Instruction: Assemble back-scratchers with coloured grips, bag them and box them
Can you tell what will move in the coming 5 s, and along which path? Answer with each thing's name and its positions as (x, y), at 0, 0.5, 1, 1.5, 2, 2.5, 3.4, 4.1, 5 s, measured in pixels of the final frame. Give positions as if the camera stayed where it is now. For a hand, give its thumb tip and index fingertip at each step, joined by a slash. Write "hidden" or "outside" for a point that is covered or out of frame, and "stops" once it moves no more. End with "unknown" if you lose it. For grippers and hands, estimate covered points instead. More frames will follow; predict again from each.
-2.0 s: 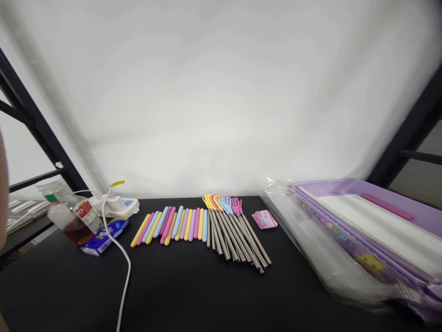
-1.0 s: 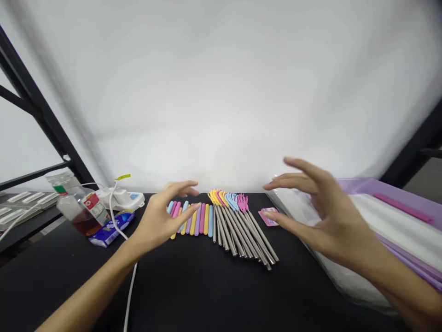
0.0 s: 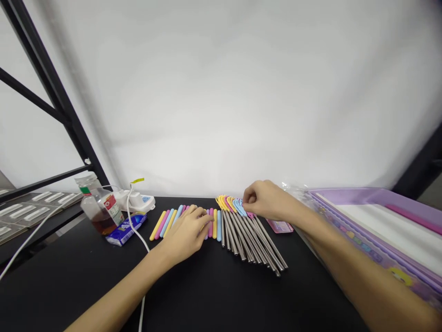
telescopic metal shaft with blue claw: hidden hidden hidden hidden (241, 210) (235, 200) (299, 198) (288, 211) (279, 212)
light blue grip: (178, 214) (178, 214) (178, 214) (178, 214) (178, 214) (193, 214) (231, 215) (230, 222) (233, 223)
left hand: (208, 223)/(215, 223) (220, 235)/(230, 228) (221, 238)/(233, 231) (221, 237)/(233, 230) (193, 205)/(195, 209) (197, 215)/(190, 222) (234, 218)/(239, 204) (235, 222)/(239, 213) (243, 224)/(244, 222)
right hand: (250, 208)/(248, 211) (261, 228)/(256, 220) (259, 232)/(254, 222) (255, 229)/(253, 217) (238, 203)/(239, 205) (232, 191)/(235, 197) (297, 182)/(295, 195) (281, 192)/(277, 208) (271, 196)/(267, 204)

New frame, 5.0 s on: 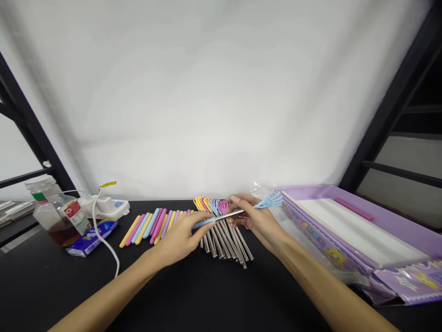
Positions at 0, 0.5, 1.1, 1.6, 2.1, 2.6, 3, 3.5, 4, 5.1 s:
telescopic metal shaft with blue claw: (243, 210) (234, 215) (230, 218) (224, 215) (225, 215) (223, 216) (227, 206) (217, 205) (222, 195) (226, 194)
light blue grip: (202, 223) (203, 220) (208, 225) (201, 226) (204, 221) (185, 222) (167, 223) (146, 224) (127, 209) (114, 206)
left hand: (213, 223)/(216, 222) (200, 224)/(207, 214) (217, 223)/(215, 239) (211, 225)/(214, 220) (209, 225)/(208, 225) (209, 222)/(211, 220) (203, 216)/(208, 207) (196, 212)/(199, 207) (209, 203)/(205, 201) (198, 196)/(198, 200)
right hand: (236, 196)/(234, 203) (241, 197)/(245, 209) (228, 209)/(234, 216) (225, 210)/(227, 204) (225, 212)/(227, 211) (221, 217)/(223, 213) (233, 199)/(233, 201) (245, 189)/(245, 195) (267, 177)/(262, 187) (291, 178)/(286, 183)

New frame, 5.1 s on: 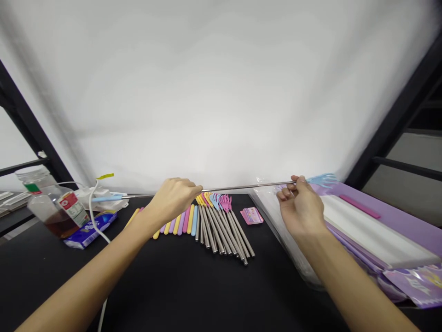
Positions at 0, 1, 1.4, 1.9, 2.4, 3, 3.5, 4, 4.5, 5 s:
telescopic metal shaft with blue claw: (228, 188) (237, 189) (226, 197) (232, 195) (232, 191) (263, 184) (257, 188) (237, 192) (241, 194) (236, 191)
light blue grip: (109, 198) (152, 202) (164, 203) (210, 199) (151, 203) (130, 194) (137, 214) (158, 205) (221, 198) (207, 195)
left hand: (198, 190)/(198, 194) (203, 196)/(196, 194) (218, 201)/(211, 198) (219, 202)/(217, 197) (201, 195)/(200, 192) (198, 192)/(193, 191) (218, 201)/(211, 199) (213, 198)/(205, 197) (224, 201)/(217, 198) (216, 200)/(217, 195)
right hand: (298, 172)/(292, 177) (280, 174)/(282, 181) (238, 188)/(247, 195) (240, 188)/(243, 198) (283, 173)/(280, 180) (358, 168)/(348, 173) (333, 161)/(315, 172) (283, 170)/(270, 182) (250, 181)/(240, 189) (250, 182)/(245, 189)

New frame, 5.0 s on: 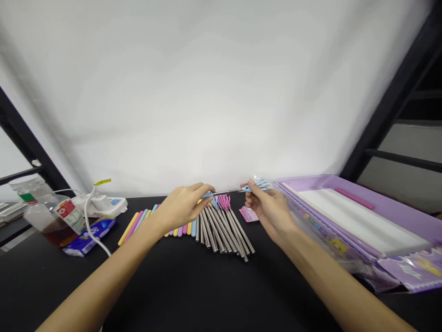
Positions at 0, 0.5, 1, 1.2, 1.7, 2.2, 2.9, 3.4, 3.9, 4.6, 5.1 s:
telescopic metal shaft with blue claw: (233, 190) (252, 180) (247, 183) (252, 182) (238, 188) (243, 189) (224, 189) (235, 203) (229, 188) (229, 192) (212, 179)
light blue grip: (205, 196) (171, 196) (139, 196) (139, 191) (151, 215) (214, 199) hidden hidden (201, 235) (209, 232) (212, 219)
left hand: (215, 200)/(215, 194) (184, 186)/(180, 186) (186, 191)/(188, 194) (184, 187)/(185, 190) (215, 198)/(213, 193) (219, 201)/(213, 198) (212, 201)/(212, 197) (222, 211)/(221, 211) (229, 202)/(226, 211) (231, 202)/(229, 212) (216, 187)/(225, 193)
right hand: (247, 181)/(243, 187) (325, 166)/(311, 171) (306, 173)/(297, 175) (309, 173)/(299, 174) (252, 177)/(248, 181) (243, 183)/(240, 189) (249, 187)/(248, 177) (284, 201)/(277, 194) (278, 198)/(273, 198) (284, 190)/(282, 194) (219, 213)/(215, 215)

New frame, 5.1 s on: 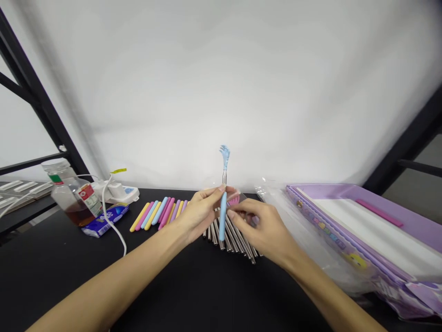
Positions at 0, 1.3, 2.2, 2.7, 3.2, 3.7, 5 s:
telescopic metal shaft with blue claw: (224, 177) (249, 196) (210, 191) (199, 184) (202, 185) (206, 185) (213, 195)
light blue grip: (222, 217) (287, 199) (241, 210) (228, 203) (231, 203) (231, 209) (233, 223)
clear plastic sleeve bag: hidden (204, 186) (217, 189) (212, 189) (213, 189) (215, 189) (221, 203)
left hand: (229, 185)/(237, 192) (204, 178)/(193, 170) (208, 179)/(196, 169) (220, 186)/(215, 177) (220, 188)/(217, 178) (224, 190)/(219, 181) (203, 171)/(198, 164)
right hand: (230, 212)/(225, 213) (277, 194)/(278, 202) (256, 223)/(243, 209) (240, 216)/(239, 210) (244, 214)/(242, 211) (245, 225)/(240, 194) (240, 230)/(248, 231)

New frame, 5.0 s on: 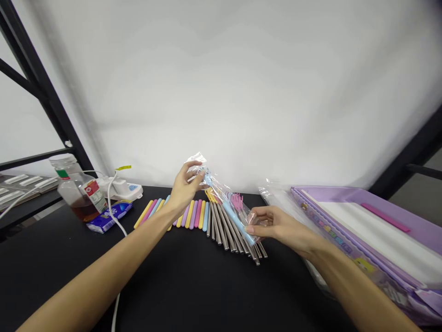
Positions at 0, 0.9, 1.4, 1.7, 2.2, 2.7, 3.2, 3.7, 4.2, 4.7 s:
telescopic metal shaft with blue claw: (218, 195) (237, 246) (239, 254) (241, 259) (242, 265) (241, 271) (240, 264) (240, 259) stops
light blue grip: (238, 223) (247, 298) (245, 303) (245, 307) (244, 312) (239, 317) (235, 312) (234, 310) stops
clear plastic sleeve bag: (227, 203) (247, 271) (247, 276) (247, 279) (249, 280) (247, 283) (244, 281) stops
pink label card: hidden (263, 215) (262, 217) (261, 185) (244, 201) (248, 199) (248, 201) (248, 202) (247, 203) (248, 207)
left hand: (209, 171)/(203, 163) (238, 214)/(233, 178) unknown
right hand: (245, 231)/(253, 232) (264, 212)/(265, 209) (267, 211)/(265, 213) (272, 193)/(266, 191) (252, 205)/(248, 194) (258, 196)/(257, 192) (255, 200)/(254, 193) (256, 198)/(256, 198) (256, 200)/(254, 199) (252, 199)/(258, 208)

